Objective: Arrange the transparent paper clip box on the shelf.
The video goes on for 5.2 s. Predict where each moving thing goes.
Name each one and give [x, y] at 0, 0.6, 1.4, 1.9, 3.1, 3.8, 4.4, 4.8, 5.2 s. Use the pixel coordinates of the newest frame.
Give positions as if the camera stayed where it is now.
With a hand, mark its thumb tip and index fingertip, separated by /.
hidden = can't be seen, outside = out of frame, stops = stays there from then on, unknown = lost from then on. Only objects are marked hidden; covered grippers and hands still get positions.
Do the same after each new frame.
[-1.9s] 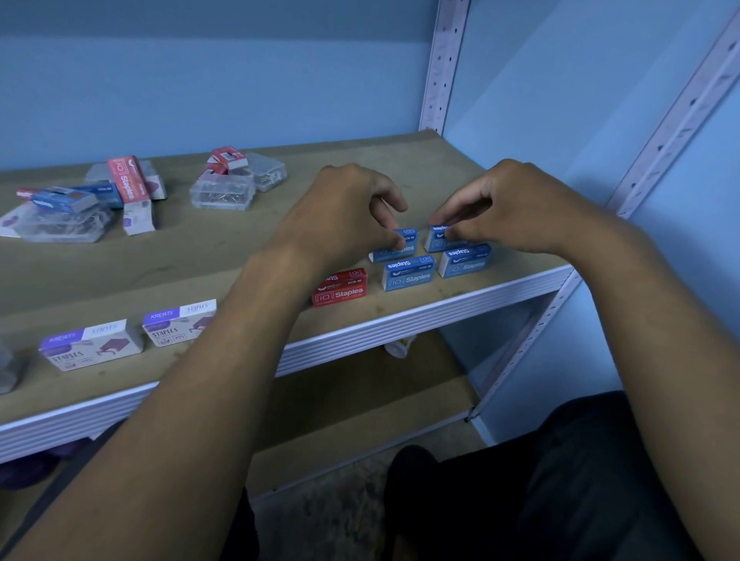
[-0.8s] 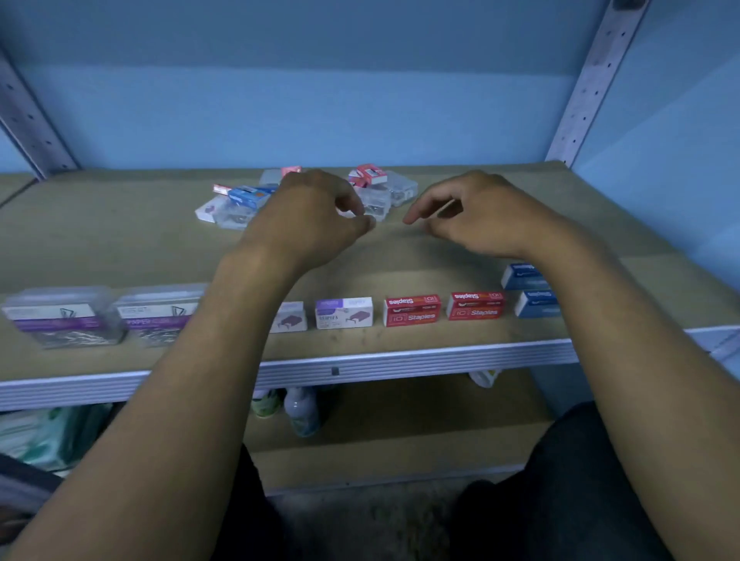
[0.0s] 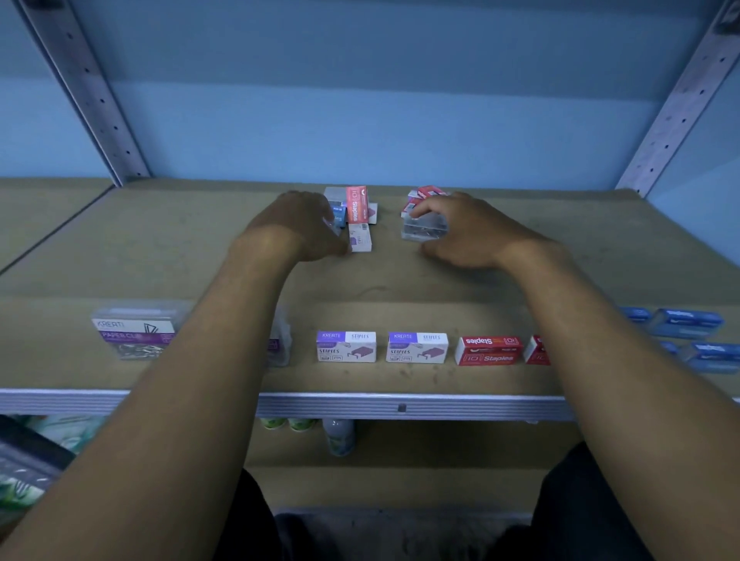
clear paper clip box: [323, 237] [341, 242] [360, 256] [349, 257] [258, 253] [167, 274] [175, 285] [171, 287] [200, 292]
clear paper clip box: [422, 227] [420, 231] [436, 247] [438, 256] [359, 259] [268, 276] [261, 284] [258, 284] [264, 287]
left hand: [352, 240]/[332, 220] [339, 259]/[335, 223] [368, 235]/[353, 247] [350, 241]/[353, 245] [245, 248]/[259, 221] [154, 266]/[174, 242] [162, 277]/[186, 257] [165, 277]/[189, 252] [180, 252]/[194, 228]
right hand: [423, 246]/[411, 215] [420, 245]/[427, 223] [452, 223]/[442, 233] [452, 234]/[436, 237] [370, 248]/[363, 231] [280, 265]/[270, 245] [272, 276]/[262, 255] [272, 279]/[262, 261] [286, 253]/[275, 246]

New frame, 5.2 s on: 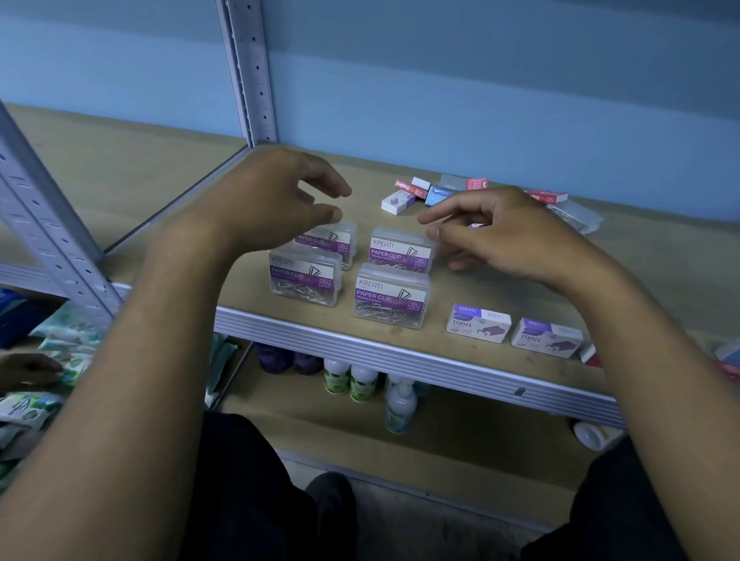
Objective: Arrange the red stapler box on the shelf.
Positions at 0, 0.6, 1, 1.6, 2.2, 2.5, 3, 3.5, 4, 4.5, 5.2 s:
red staple box: [476, 184] [476, 184] [476, 184] [476, 184] [475, 200] [483, 183] [516, 214] [503, 265] [502, 269] [507, 264] [610, 305]
red staple box: [545, 196] [545, 196] [545, 196] [545, 196] [535, 192] [549, 184] [574, 229] [577, 277] [574, 285] [589, 284] [688, 321]
left hand: [342, 210]/[354, 191] [475, 224]/[478, 209] [490, 224]/[491, 200] [491, 190]/[487, 163] [472, 188]/[486, 181] [489, 171]/[496, 165] [515, 200]/[509, 191] [497, 266]/[490, 249] [500, 271]/[501, 250] [510, 247]/[526, 251] [628, 295]/[637, 288]
right hand: [431, 226]/[420, 219] [592, 235]/[580, 234] [594, 229]/[582, 227] [541, 195]/[547, 179] [536, 192]/[535, 175] [553, 192]/[541, 169] [584, 212]/[575, 235] [583, 258]/[568, 273] [584, 264]/[569, 270] [593, 275]/[577, 270] [694, 311]/[681, 304]

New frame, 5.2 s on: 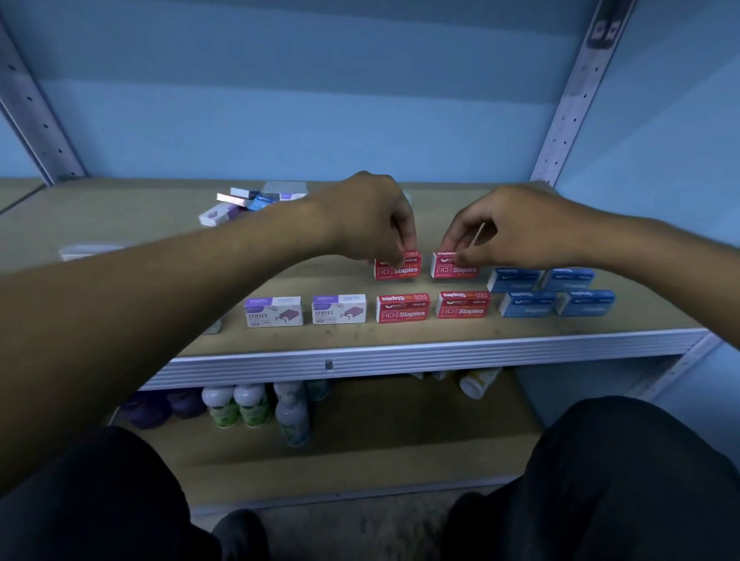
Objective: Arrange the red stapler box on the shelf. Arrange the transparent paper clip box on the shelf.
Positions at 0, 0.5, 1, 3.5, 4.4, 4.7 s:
red staple box: [398, 266] [404, 278] stops
clear paper clip box: [284, 187] [284, 187] [284, 187] [304, 151] [317, 247] [317, 247]
clear paper clip box: [385, 198] [385, 198] [385, 198] [390, 193] [384, 242] [384, 243]
left hand: [403, 254]/[411, 247] [410, 267]/[418, 263] [414, 247]/[404, 253] [300, 180]/[305, 152] [315, 254]/[321, 234] [316, 253]/[323, 228]
right hand: [457, 256]/[446, 252] [454, 269]/[445, 264] [445, 253]/[437, 256] [370, 188]/[373, 184] [382, 229]/[362, 220] [383, 233]/[362, 217]

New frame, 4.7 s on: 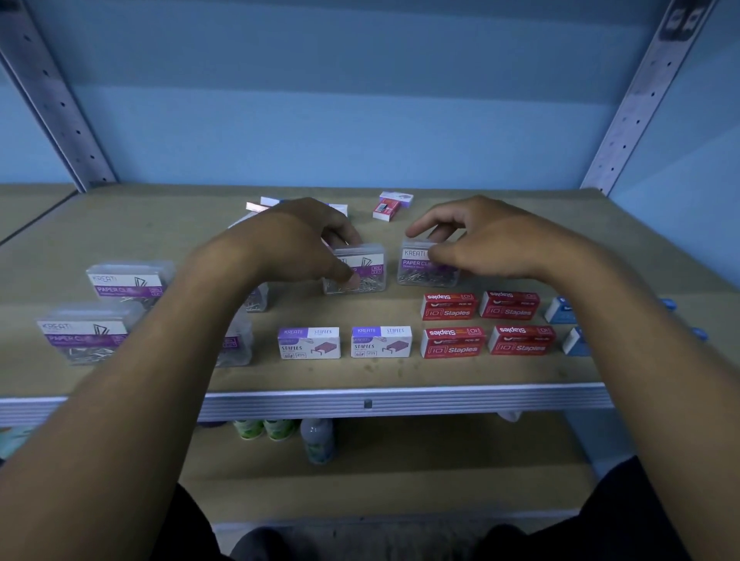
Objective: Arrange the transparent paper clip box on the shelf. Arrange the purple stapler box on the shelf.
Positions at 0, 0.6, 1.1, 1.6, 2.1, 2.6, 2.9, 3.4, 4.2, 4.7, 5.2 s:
clear paper clip box: [355, 268] [326, 236] [153, 208] [114, 229] [131, 249] stops
clear paper clip box: [428, 264] [398, 250] [291, 222] [242, 230] [234, 246] stops
purple and white staple box: [246, 224] [246, 224] [246, 224] [246, 224] [246, 224] [246, 224] [246, 224] [246, 224] [250, 221] [287, 179] [321, 232]
purple and white staple box: [334, 243] [334, 243] [334, 243] [334, 243] [334, 243] [334, 243] [334, 243] [334, 243] [332, 232] [359, 228] [385, 250]
left hand: [354, 275]/[361, 246] [332, 236]/[333, 215] [170, 205]/[182, 186] [133, 219]/[150, 207] [147, 243]/[164, 232] [154, 229]/[170, 218] [184, 207]/[195, 200] [245, 214]/[247, 207] [261, 229]/[247, 221] [290, 206]/[292, 183] [337, 239]/[330, 217]
right hand: [427, 253]/[404, 234] [404, 243]/[386, 219] [301, 218]/[280, 196] [249, 220]/[226, 208] [234, 245]/[217, 233] [238, 213]/[227, 215] [330, 186]/[308, 192] [327, 221]/[330, 217] [338, 244]/[324, 228] [365, 239]/[339, 226] [385, 257]/[369, 244]

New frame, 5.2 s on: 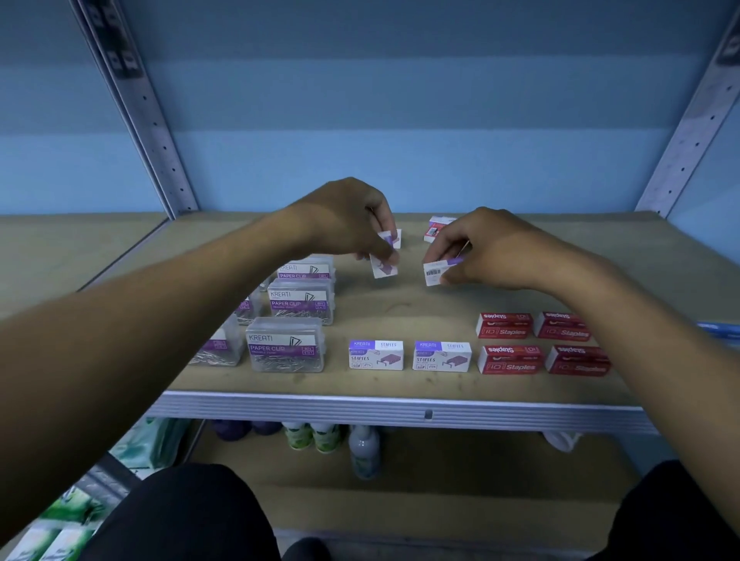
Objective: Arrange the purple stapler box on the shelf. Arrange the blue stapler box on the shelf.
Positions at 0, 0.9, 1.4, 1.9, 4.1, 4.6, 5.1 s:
purple and white staple box: [385, 254] [380, 296] [376, 303] [376, 323] stops
purple and white staple box: [442, 271] [433, 288] [431, 303] [436, 325] stops
blue staple box: hidden hidden hidden hidden [330, 216] [354, 239] [370, 269]
blue staple box: hidden hidden hidden hidden [362, 245] [399, 260] [428, 279]
left hand: [399, 261]/[391, 241] [387, 299]/[396, 272] [381, 304]/[386, 286] [385, 328]/[388, 308] [334, 245]/[337, 220] [358, 262]/[354, 234] [395, 289]/[377, 269]
right hand: [441, 277]/[427, 266] [429, 288]/[416, 263] [431, 304]/[420, 295] [430, 331]/[421, 315] [373, 252]/[354, 238] [401, 258]/[387, 249] [426, 276]/[413, 266]

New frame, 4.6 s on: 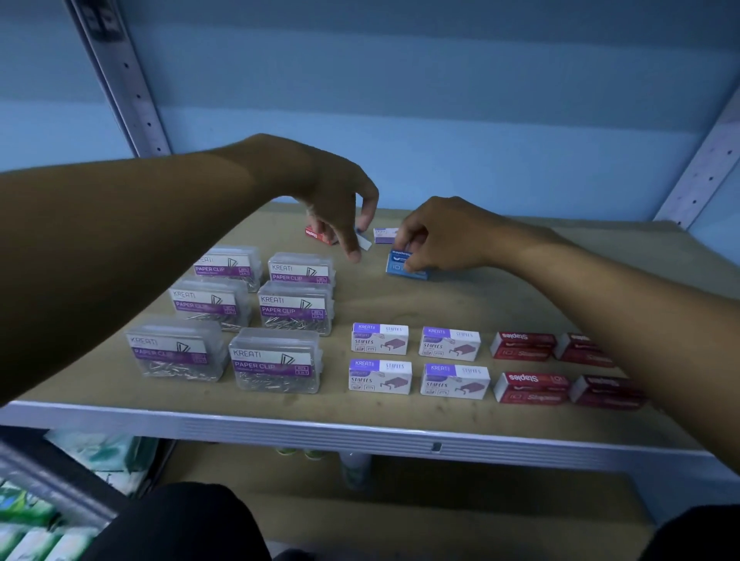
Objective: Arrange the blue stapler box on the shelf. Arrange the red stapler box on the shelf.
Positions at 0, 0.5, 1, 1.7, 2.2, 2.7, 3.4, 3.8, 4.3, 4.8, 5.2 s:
blue staple box: [357, 239] [373, 273] [388, 282] [393, 268] [372, 279] [461, 275] [625, 313] [638, 326] [634, 329] [634, 329] hidden
blue staple box: [406, 265] [438, 288] [443, 292] [451, 292] [450, 292] [546, 280] [727, 325] [727, 339] [731, 340] hidden hidden
left hand: [360, 265]/[357, 233] [402, 298]/[381, 273] [386, 306]/[389, 277] [400, 261]/[406, 248] [384, 282]/[388, 267] [477, 274]/[478, 259] [650, 318]/[647, 299] [668, 331]/[665, 313] [644, 290]/[617, 293] [439, 259]/[433, 247] [366, 247]/[355, 218]
right hand: [408, 262]/[393, 251] [436, 285]/[421, 271] [440, 280]/[427, 276] [453, 282]/[436, 277] [448, 284]/[433, 275] [540, 276]/[524, 262] [718, 322]/[700, 304] [717, 340]/[699, 319] [686, 293]/[671, 287] [524, 263]/[504, 248] [466, 256]/[431, 223]

